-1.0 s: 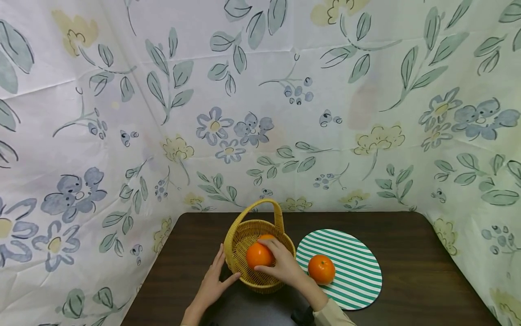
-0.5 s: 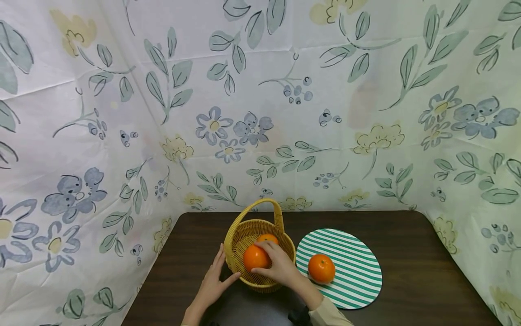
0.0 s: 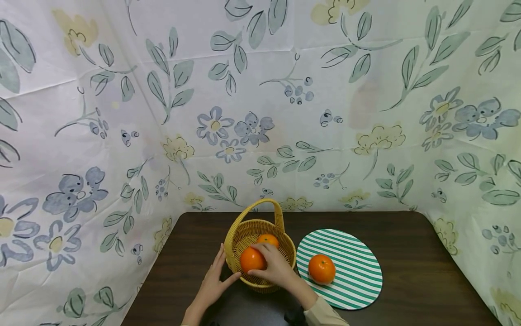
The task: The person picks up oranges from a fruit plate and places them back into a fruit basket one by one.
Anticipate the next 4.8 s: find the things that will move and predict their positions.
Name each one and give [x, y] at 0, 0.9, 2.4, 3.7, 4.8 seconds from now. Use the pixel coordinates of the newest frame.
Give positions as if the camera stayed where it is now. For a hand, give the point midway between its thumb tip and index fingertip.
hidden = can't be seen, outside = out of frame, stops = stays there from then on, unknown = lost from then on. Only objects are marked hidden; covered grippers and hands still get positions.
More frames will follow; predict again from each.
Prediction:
right hand: [247, 261] [242, 264] [253, 257] [273, 253] [297, 253]

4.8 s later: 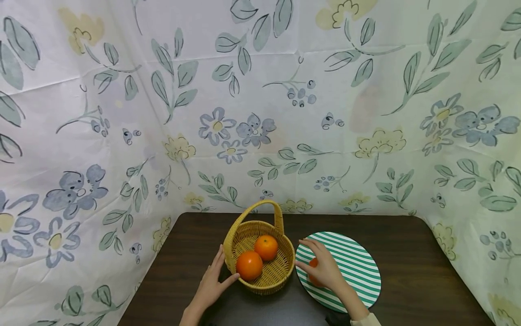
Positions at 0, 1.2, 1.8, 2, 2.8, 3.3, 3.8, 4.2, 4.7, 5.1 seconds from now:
orange with a stem mark: [319, 272] [319, 271] [320, 271] [319, 270] [309, 259] [304, 251] [295, 250] [289, 251] [280, 254] [273, 258]
right hand: [297, 254] [312, 266] [313, 268] [312, 267] [303, 256] [297, 250] [289, 247] [283, 249] [272, 252] [267, 257]

